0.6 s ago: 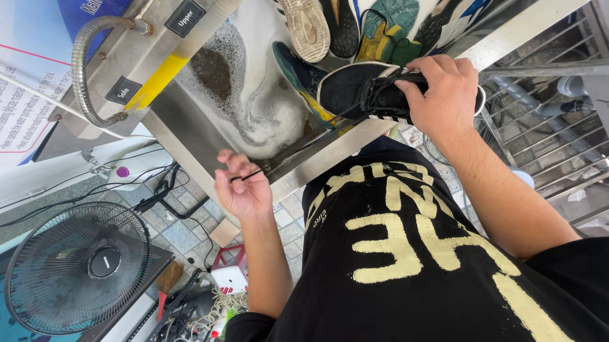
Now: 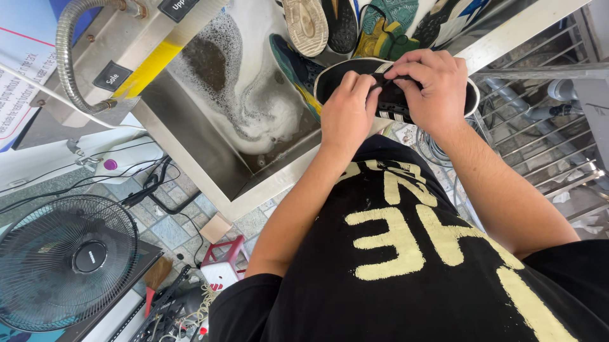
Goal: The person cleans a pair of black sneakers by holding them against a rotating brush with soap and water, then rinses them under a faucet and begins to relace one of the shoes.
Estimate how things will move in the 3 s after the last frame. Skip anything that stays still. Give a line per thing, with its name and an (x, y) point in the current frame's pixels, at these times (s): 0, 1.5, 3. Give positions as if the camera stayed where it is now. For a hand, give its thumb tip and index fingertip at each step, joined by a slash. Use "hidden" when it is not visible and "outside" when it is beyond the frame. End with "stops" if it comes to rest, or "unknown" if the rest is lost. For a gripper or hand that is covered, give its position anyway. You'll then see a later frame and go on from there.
black sneaker with white stripes: (392, 90) (407, 73) (393, 100)
black shoelace: (383, 85) (371, 118) (315, 168)
left hand: (385, 91)/(373, 78) (411, 145)/(385, 144) (373, 130)/(360, 76)
right hand: (399, 80)/(393, 77) (428, 38)/(437, 37) (392, 109)/(382, 106)

